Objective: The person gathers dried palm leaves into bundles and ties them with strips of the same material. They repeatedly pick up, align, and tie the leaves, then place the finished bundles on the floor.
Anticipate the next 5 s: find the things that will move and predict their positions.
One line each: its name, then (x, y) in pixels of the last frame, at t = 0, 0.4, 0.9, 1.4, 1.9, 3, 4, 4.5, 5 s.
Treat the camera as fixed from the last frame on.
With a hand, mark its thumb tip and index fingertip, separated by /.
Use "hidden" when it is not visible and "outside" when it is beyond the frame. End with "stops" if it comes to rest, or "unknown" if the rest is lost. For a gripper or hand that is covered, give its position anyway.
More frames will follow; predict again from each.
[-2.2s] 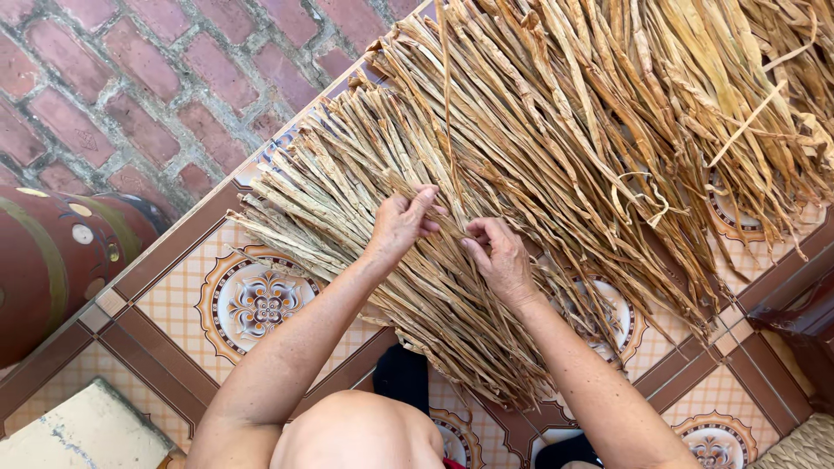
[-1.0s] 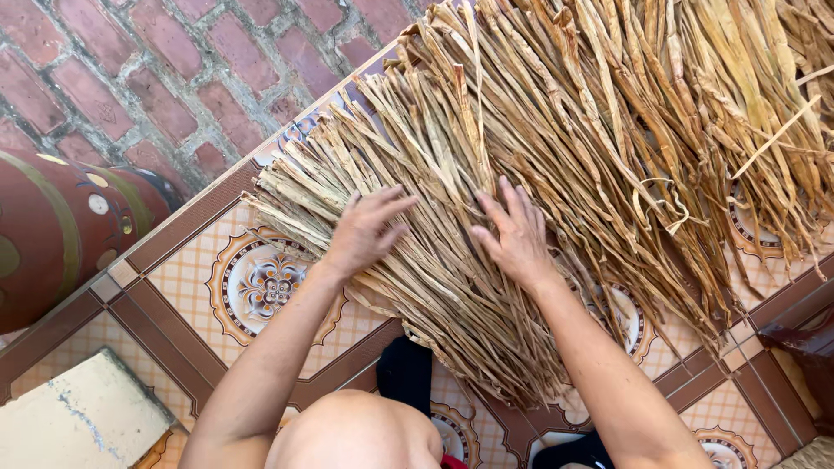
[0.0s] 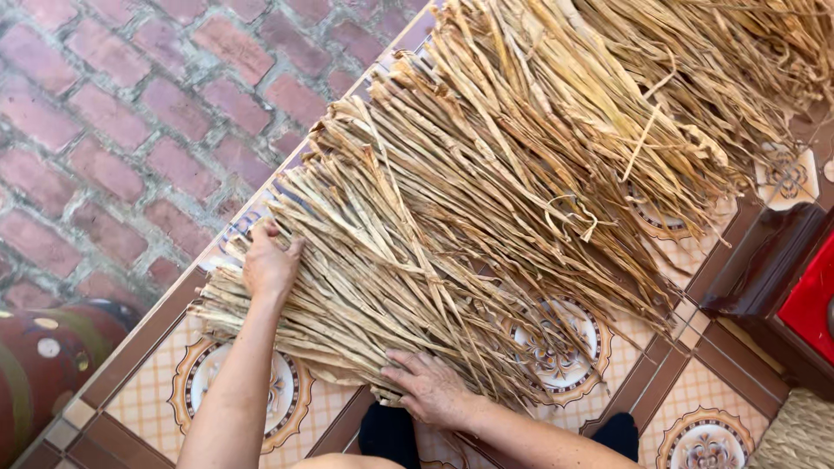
bunch of pale dried leaves: (358, 287) (362, 284) (360, 293) (354, 295) (347, 307) (413, 290) stops
bunch of golden dried leaves: (593, 98) (593, 98) (593, 98) (593, 98) (593, 98) (593, 98) (621, 102) (579, 124) (560, 135)
left hand: (301, 245)/(272, 238) (299, 238)/(276, 241) (281, 220)/(265, 210) (316, 239)/(313, 230) (393, 279)/(405, 247) (405, 264)/(413, 235) (416, 263)/(460, 189) stops
right hand: (407, 408)/(385, 374) (407, 402)/(388, 370) (409, 412)/(389, 372) (404, 430)/(382, 386) (435, 352)/(424, 318) (501, 264)/(523, 227) (587, 182)/(612, 148) (570, 200)/(589, 173) (567, 212)/(584, 182)

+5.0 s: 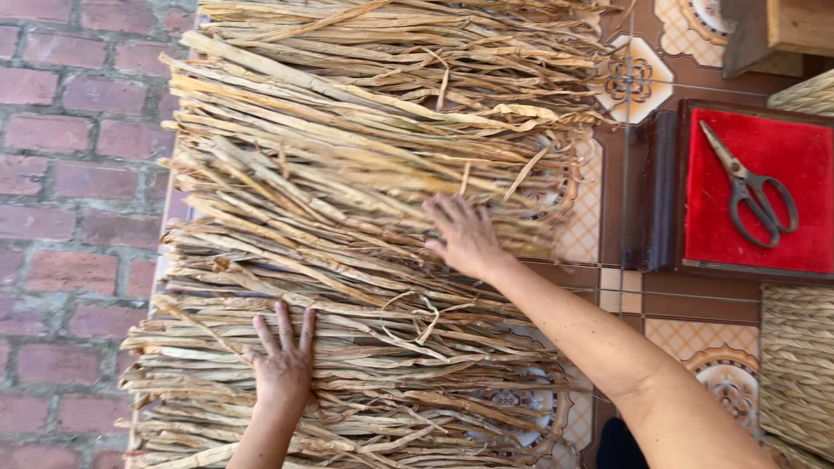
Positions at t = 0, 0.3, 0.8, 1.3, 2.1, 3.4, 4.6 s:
dark metal scissors: (743, 179) (743, 179) (743, 179) (748, 164) (693, 254) outside outside
bunch of golden dried leaves: (365, 176) (373, 146) stops
left hand: (308, 406)/(306, 303) (308, 403)/(304, 303) (306, 371)/(304, 299) (303, 370)/(303, 287) (292, 366)/(293, 278) (426, 406)/(433, 376) outside
right hand: (426, 244)/(423, 200) (489, 169)/(485, 151) (733, 219)/(750, 189) (718, 212)/(766, 183) (638, 280)/(670, 265) outside outside

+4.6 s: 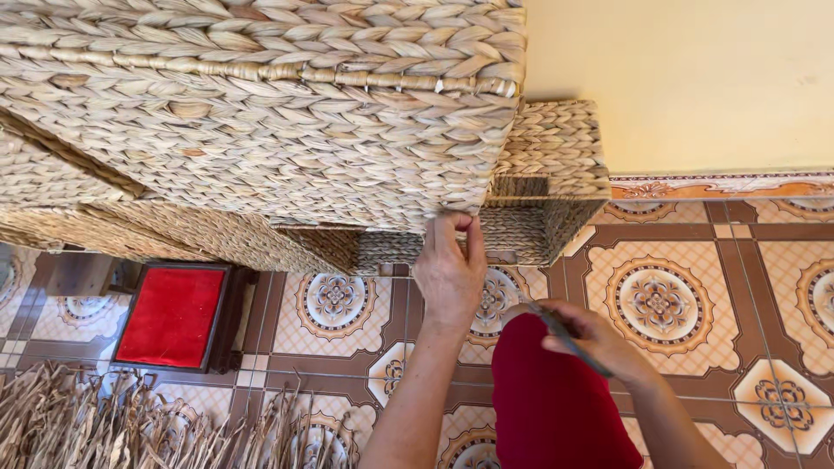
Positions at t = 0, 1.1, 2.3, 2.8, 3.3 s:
dark metal scissors: (563, 334) (521, 231) (373, 411) outside hidden
left hand: (485, 221)/(466, 225) (464, 218)/(460, 225) outside/(277, 432) outside outside
right hand: (542, 344)/(534, 311) (547, 257)/(508, 240) (373, 433)/(371, 412) (385, 463)/(385, 446) outside

